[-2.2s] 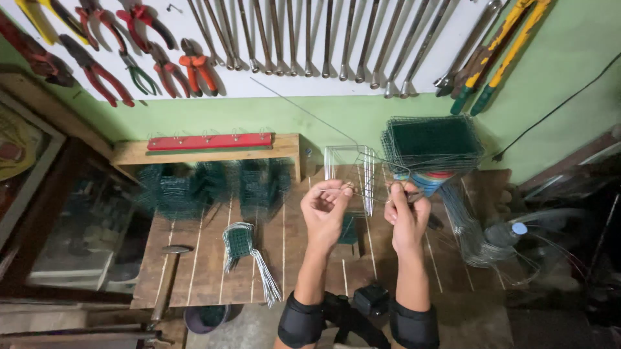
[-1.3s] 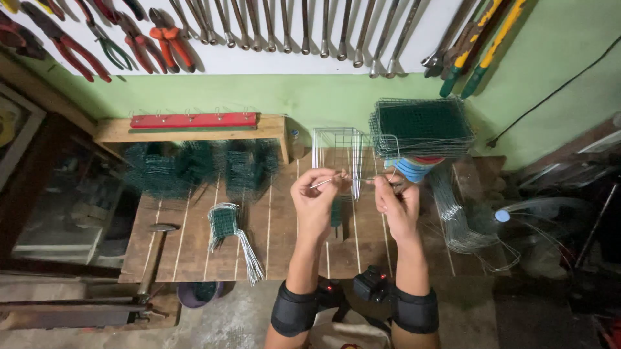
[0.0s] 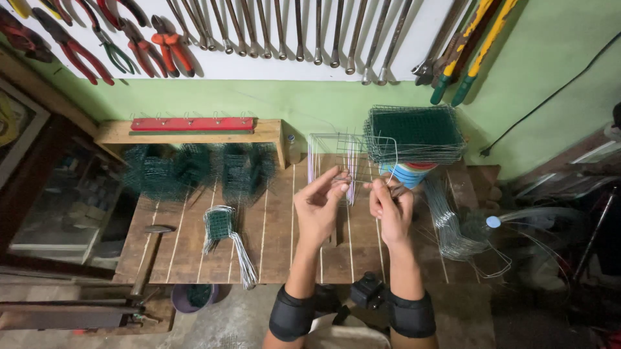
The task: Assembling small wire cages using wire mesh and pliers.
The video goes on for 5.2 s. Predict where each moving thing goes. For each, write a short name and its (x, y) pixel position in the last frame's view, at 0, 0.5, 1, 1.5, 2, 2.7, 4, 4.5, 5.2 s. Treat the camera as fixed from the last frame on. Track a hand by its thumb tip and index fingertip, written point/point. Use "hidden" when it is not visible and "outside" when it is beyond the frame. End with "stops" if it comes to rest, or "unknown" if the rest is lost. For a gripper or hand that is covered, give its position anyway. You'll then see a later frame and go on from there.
small green wire mesh panel: (353, 157) (355, 158) (358, 159) (357, 156) (365, 148) (349, 156) (340, 156) stops
long bent silver wire: (395, 155) (401, 156) (402, 155) (400, 155) (402, 147) (390, 153) (383, 157) stops
left hand: (344, 187)/(338, 168) (346, 182)/(339, 174) (348, 178)/(341, 179) (347, 176)/(338, 180) (363, 182)/(358, 157) (353, 184)/(339, 161) (353, 184)/(342, 163) (354, 184)/(346, 162) (354, 193)/(348, 165)
right hand: (379, 180)/(369, 191) (380, 184)/(376, 193) (380, 184)/(381, 202) (378, 182)/(373, 187) (387, 173)/(378, 184) (374, 179)/(366, 190) (368, 183)/(368, 192) (368, 184)/(370, 197) (368, 183)/(369, 198)

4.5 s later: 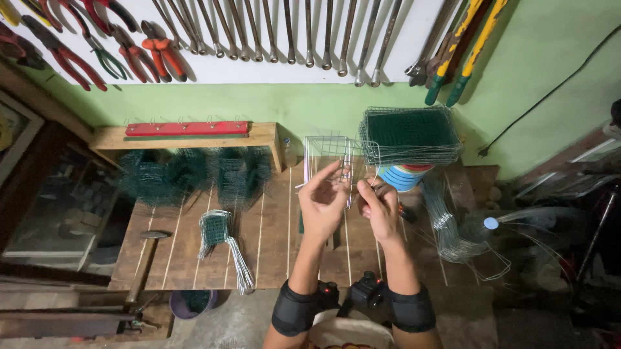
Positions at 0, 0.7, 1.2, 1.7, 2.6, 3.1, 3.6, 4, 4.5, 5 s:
small green wire mesh panel: (335, 157) (334, 159) (334, 161) (338, 159) (333, 166) (334, 164) (333, 164) (332, 183) (335, 189) (333, 172)
long bent silver wire: (377, 157) (375, 157) (364, 165) (365, 163) (363, 169) (365, 168) (366, 169) (360, 184) (372, 189) (372, 183)
red-handled pliers: (376, 194) (375, 193) (373, 191) (376, 189) (371, 194) (371, 195) (370, 197) (385, 197) (395, 194) (397, 193)
left hand: (347, 184)/(339, 162) (347, 192)/(341, 165) (345, 190)/(337, 168) (350, 186)/(345, 167) (340, 191)/(339, 170) (339, 190)/(336, 168) (338, 187)/(335, 169) (332, 186)/(324, 176) (338, 191)/(343, 184) (337, 184)/(329, 160)
right hand: (362, 183)/(364, 196) (362, 182)/(362, 198) (358, 183)/(350, 190) (360, 181)/(348, 187) (357, 187)/(353, 192) (356, 190)/(355, 193) (355, 192)/(353, 198) (377, 188)/(366, 193) (386, 182)/(378, 185) (382, 183)/(377, 190)

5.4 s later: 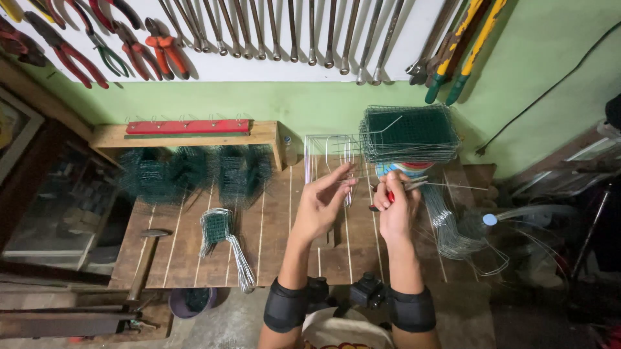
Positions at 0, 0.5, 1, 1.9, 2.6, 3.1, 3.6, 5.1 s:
red-handled pliers: (402, 189) (403, 195) (403, 196) (400, 193) (394, 197) (397, 196) (396, 196) (387, 197)
left hand: (348, 189)/(349, 164) (348, 188)/(348, 168) (348, 184)/(349, 169) (350, 188)/(342, 160) (341, 180)/(332, 162) (337, 182)/(337, 164) (338, 180)/(335, 163) (354, 186)/(350, 170)
right hand: (392, 174)/(388, 181) (394, 179)/(391, 188) (394, 179)/(392, 189) (392, 177)/(386, 184) (383, 181)/(378, 183) (388, 180)/(383, 186) (387, 179)/(384, 190) (378, 183)/(370, 188)

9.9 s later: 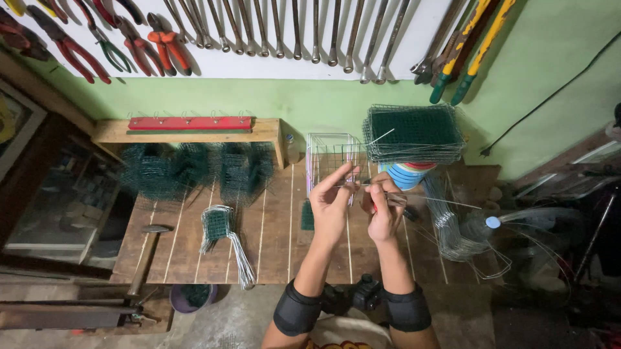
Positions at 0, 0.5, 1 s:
small green wire mesh panel: (337, 163) (334, 158) (325, 173)
left hand: (350, 185)/(350, 164) (346, 185)/(344, 158) (327, 190)/(319, 160)

